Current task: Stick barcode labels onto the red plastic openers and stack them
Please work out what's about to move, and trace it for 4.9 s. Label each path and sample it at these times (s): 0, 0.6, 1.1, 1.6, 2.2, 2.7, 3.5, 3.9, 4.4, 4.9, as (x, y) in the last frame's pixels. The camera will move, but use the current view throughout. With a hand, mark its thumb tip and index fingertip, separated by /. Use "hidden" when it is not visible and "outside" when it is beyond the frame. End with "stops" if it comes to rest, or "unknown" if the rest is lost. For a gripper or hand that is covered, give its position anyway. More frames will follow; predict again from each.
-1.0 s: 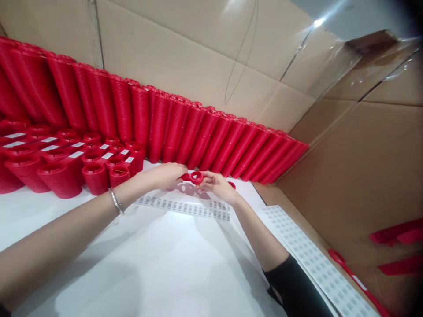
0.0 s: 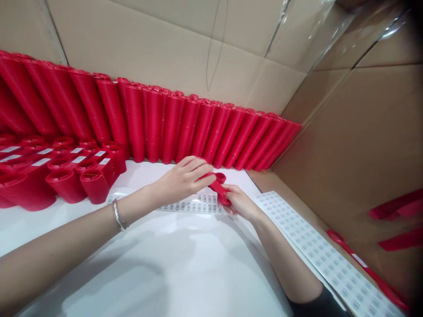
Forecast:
bunch of red plastic openers: (215, 187) (208, 193) (209, 194) (209, 194) (209, 197) (208, 198) (211, 204) (210, 205) (208, 211) (208, 212)
narrow barcode label strip: (177, 205) (155, 206) (166, 214) (166, 214) (166, 214) (166, 214) (161, 211) (157, 214) (163, 212) (163, 212)
left hand: (203, 182)/(212, 182) (193, 208)/(198, 208) (207, 194)/(202, 201) (207, 193)/(203, 199) (206, 196)/(200, 199) (206, 195)/(195, 188) (200, 204)/(200, 205) (199, 205)/(201, 205) (213, 197)/(208, 203) (213, 197)/(209, 204)
right hand: (224, 198)/(220, 198) (220, 216)/(217, 214) (219, 214)/(217, 214) (222, 212)/(222, 213) (221, 214)/(219, 217) (220, 217)/(218, 219) (228, 217)/(225, 217) (226, 217)/(223, 218) stops

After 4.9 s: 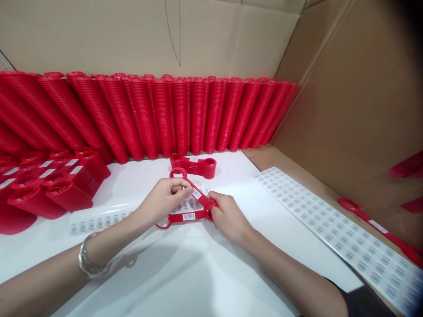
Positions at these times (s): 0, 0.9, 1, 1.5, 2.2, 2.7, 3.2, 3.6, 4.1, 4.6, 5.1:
bunch of red plastic openers: (194, 205) (194, 203) (196, 202) (201, 200) (202, 203) (200, 206) (199, 210) (198, 210) (199, 208) (205, 201) (209, 200)
left hand: (194, 189)/(193, 197) (181, 175)/(180, 168) (178, 173)/(182, 167) (187, 183)/(185, 189) (190, 194)/(192, 193) (197, 193)/(194, 200) (203, 191)/(197, 196) (201, 190)/(196, 195) (200, 181)/(188, 169) (184, 172)/(189, 166) (199, 182)/(198, 185)
right hand: (215, 211)/(211, 211) (216, 208)/(213, 209) (218, 206)/(215, 208) (225, 202)/(221, 204) (225, 204)/(222, 205) (225, 206)/(222, 207) (224, 209)/(220, 210) (223, 208)/(219, 210) (223, 208)/(220, 209) (230, 202)/(227, 205) (234, 200)/(232, 202)

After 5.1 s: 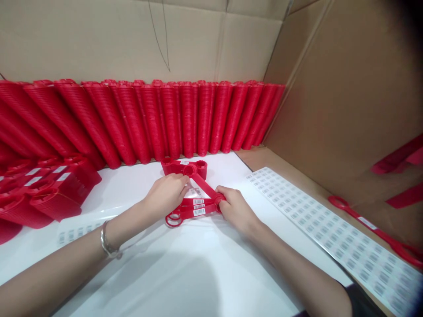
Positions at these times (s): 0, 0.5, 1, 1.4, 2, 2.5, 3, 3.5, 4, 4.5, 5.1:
bunch of red plastic openers: (198, 203) (198, 206) (196, 209) (195, 210) (197, 207) (201, 206) (201, 210) (202, 210) (200, 211) (199, 214) (190, 229)
narrow barcode label strip: (128, 220) (136, 230) (132, 221) (132, 221) (132, 221) (132, 221) (127, 224) (126, 228) (134, 219) stops
left hand: (188, 185)/(187, 189) (189, 193)/(186, 200) (199, 188)/(195, 195) (198, 189)/(193, 193) (184, 170)/(184, 167) (192, 184)/(187, 190) (194, 197)/(197, 200) (195, 196)/(193, 204) (204, 189)/(200, 194) (202, 190)/(198, 196) (195, 198)/(187, 187)
right hand: (222, 202)/(220, 204) (222, 205)/(221, 206) (221, 207)/(220, 209) (221, 208)/(219, 209) (222, 206)/(220, 208) (227, 204)/(224, 206) (226, 209)/(222, 208) (227, 209)/(223, 209) (226, 207)/(223, 209) (224, 208)/(222, 210) (218, 221)/(213, 223)

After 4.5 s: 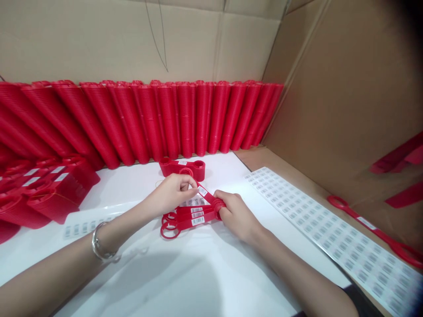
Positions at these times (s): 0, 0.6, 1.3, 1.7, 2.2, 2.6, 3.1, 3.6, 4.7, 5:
bunch of red plastic openers: (196, 214) (187, 229) (140, 257) (132, 266) (152, 258) (193, 227) (194, 233) (199, 232) (205, 240) (210, 241)
narrow barcode label strip: (132, 218) (132, 218) (132, 218) (132, 218) (132, 218) (140, 216) (140, 218) (135, 228) (150, 217) (147, 222)
left hand: (199, 191)/(196, 196) (192, 198)/(185, 187) (103, 235)/(121, 228) (111, 294)/(123, 260) (109, 233)/(120, 238) (183, 214)/(185, 199) (182, 216)/(188, 212) (183, 214)/(188, 216) (142, 223)/(136, 225) (125, 232)/(112, 232)
right hand: (222, 209)/(219, 211) (215, 221)/(210, 223) (175, 248)/(169, 252) (164, 249)/(159, 256) (183, 247)/(179, 254) (212, 225)/(195, 216) (210, 228)/(194, 224) (212, 231)/(193, 216) (211, 235)/(195, 219) (213, 237)/(197, 220)

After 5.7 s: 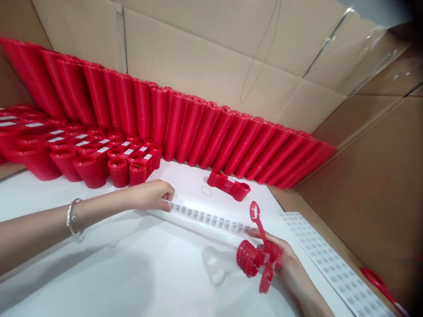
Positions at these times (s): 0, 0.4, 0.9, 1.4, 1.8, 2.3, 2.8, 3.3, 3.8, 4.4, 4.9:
bunch of red plastic openers: (261, 255) (262, 252) (264, 248) (263, 248) (234, 239) (235, 224) (205, 265) (201, 253) (210, 237) (207, 235) (233, 211)
narrow barcode label strip: (202, 217) (199, 216) (198, 215) (193, 216) (168, 212) (164, 208) (160, 211) (154, 212) (151, 213) (158, 214) (148, 226)
left hand: (171, 210)/(166, 208) (161, 207)/(155, 204) (152, 202)/(145, 202) (142, 203)/(146, 200) (187, 219)/(196, 205) (187, 218)/(199, 208) (187, 227)/(198, 213) (181, 223)/(194, 213) (178, 222)/(193, 214) (148, 217)/(169, 209) (185, 227)/(193, 218)
right hand: (265, 254)/(247, 234) (268, 257)/(249, 234) (267, 252)/(251, 230) (263, 247)/(250, 230) (238, 240)/(224, 223) (233, 229)/(228, 228) (229, 260)/(204, 249) (222, 247)/(204, 220) (224, 241)/(209, 216) (225, 242)/(207, 223) (247, 220)/(233, 208)

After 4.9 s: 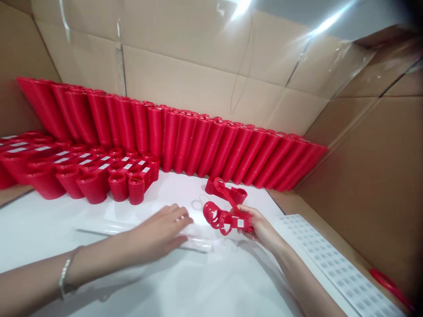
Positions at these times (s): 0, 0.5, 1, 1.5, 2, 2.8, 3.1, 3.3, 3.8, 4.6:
bunch of red plastic openers: (230, 218) (233, 233) (225, 244) (219, 243) (219, 243) (217, 247) (219, 248) stops
narrow barcode label strip: (145, 237) (141, 228) (137, 219) (140, 211) stops
right hand: (243, 226)/(229, 215) (255, 238)/(243, 231) (249, 243)/(242, 242) (244, 247)/(237, 245) (245, 247)/(238, 244) (244, 251)/(238, 249) (245, 252)/(239, 249) (245, 252)/(241, 250) (246, 254)/(240, 250) (246, 257)/(233, 252)

